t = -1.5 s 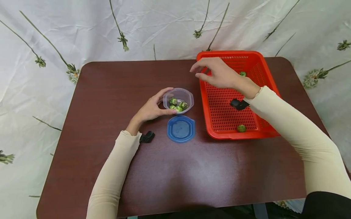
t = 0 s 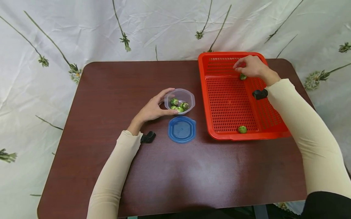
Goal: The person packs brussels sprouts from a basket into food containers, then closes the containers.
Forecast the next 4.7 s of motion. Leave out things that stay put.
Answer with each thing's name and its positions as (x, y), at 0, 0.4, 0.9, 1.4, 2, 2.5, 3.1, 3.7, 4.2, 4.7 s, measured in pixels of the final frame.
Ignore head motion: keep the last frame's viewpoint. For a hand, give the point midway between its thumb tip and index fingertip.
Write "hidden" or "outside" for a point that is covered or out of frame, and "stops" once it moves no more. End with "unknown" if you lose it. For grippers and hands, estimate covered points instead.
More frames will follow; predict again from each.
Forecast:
green brussels sprout: (242, 77) (242, 77) (242, 77) (242, 77) (241, 79) (240, 78) (233, 75) (225, 75) (220, 75) (216, 76)
right hand: (227, 68) (232, 70) (232, 74) (234, 76) (233, 78) (230, 77) (224, 75) (216, 76) (211, 77) (207, 77)

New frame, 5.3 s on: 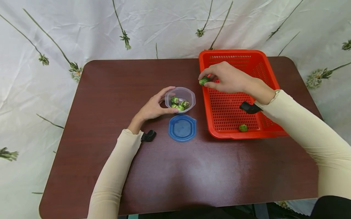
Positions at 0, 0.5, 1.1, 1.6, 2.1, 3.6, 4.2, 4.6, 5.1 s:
green brussels sprout: (204, 82) (196, 87) (187, 90) (185, 93) (185, 94) (182, 97) stops
right hand: (195, 83) (187, 89) (179, 93) (177, 95) (178, 96) (201, 92) (223, 106) (232, 116) (234, 121)

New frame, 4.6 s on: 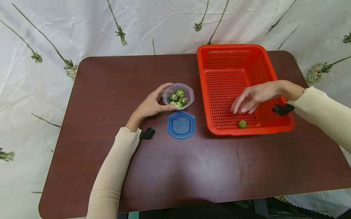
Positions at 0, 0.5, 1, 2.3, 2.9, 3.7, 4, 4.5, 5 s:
light green brussels sprout: (242, 124) (242, 124) (243, 124) (246, 120) (239, 110) (228, 100) (223, 94) (213, 89) (202, 91)
right hand: (231, 113) (233, 118) (232, 122) (232, 120) (227, 111) (217, 103) (213, 98) (202, 93) (191, 95)

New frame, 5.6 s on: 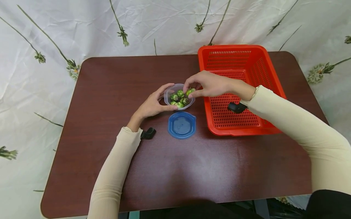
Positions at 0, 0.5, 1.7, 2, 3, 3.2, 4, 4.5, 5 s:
left hand: (169, 96) (168, 95) (169, 96) (169, 96) (156, 99) (153, 109) (167, 124) stops
right hand: (180, 96) (176, 97) (181, 92) (183, 92) (185, 137) (183, 138) (184, 127) stops

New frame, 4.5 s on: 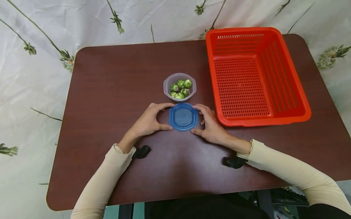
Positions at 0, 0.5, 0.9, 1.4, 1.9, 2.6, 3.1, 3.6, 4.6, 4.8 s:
blue plastic lid: (183, 117) (183, 117) (180, 117) (178, 116) (177, 101) (180, 84) (181, 84) (179, 85) stops
left hand: (168, 117) (168, 119) (165, 119) (161, 119) (161, 105) (165, 88) (166, 88) (164, 88) stops
right hand: (185, 118) (184, 119) (182, 119) (180, 118) (181, 104) (184, 86) stops

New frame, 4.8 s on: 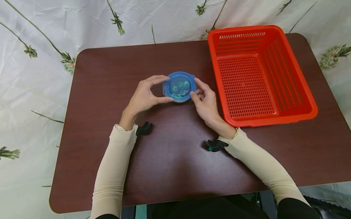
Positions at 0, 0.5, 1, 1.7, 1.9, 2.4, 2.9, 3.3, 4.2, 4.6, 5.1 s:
light green brussels sprout: (189, 84) (189, 84) (189, 84) (189, 84) (189, 84) (189, 84) (187, 85) (188, 89) (181, 91) hidden hidden
blue plastic lid: (180, 86) (173, 87) (179, 86) (180, 86) (177, 85) (170, 82) (162, 79) (160, 78) (159, 78) (167, 83) (177, 91)
left hand: (165, 90) (157, 91) (163, 90) (164, 89) (163, 89) (158, 87) (149, 83) (148, 83) (147, 82) (154, 87) (164, 94)
right hand: (185, 85) (179, 86) (184, 84) (186, 83) (184, 84) (185, 83) (180, 84) (180, 87) (174, 90) (182, 85) (185, 85)

